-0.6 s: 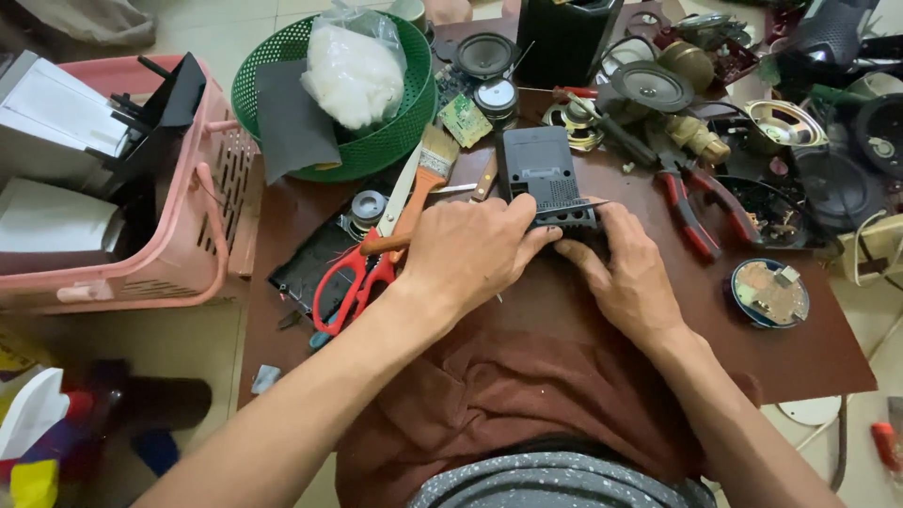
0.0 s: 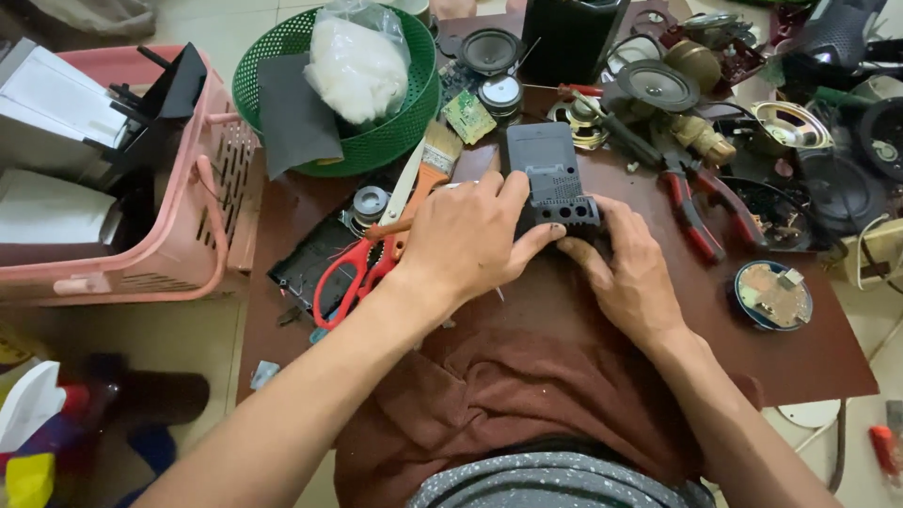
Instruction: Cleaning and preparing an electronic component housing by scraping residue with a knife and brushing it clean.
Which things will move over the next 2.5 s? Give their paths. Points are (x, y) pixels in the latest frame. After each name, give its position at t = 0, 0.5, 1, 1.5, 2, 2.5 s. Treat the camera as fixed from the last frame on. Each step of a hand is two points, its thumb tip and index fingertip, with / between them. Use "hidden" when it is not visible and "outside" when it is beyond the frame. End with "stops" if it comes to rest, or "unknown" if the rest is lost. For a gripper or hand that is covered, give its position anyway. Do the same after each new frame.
dark gray plastic electronic housing: (550, 179) (548, 176) (548, 176) (548, 175) (545, 189) (571, 198)
thin knife with brown wooden handle: (476, 202) (471, 201) (473, 200) (473, 202) (489, 212) (532, 187)
left hand: (553, 224)/(508, 202) (552, 219)/(504, 201) (554, 219)/(507, 204) (550, 220)/(504, 203) (544, 220)/(489, 220) (609, 228)/(549, 191)
right hand: (553, 245)/(579, 197) (555, 242)/(579, 198) (552, 241)/(579, 197) (554, 239)/(581, 196) (611, 236)/(585, 181) (593, 246)/(644, 176)

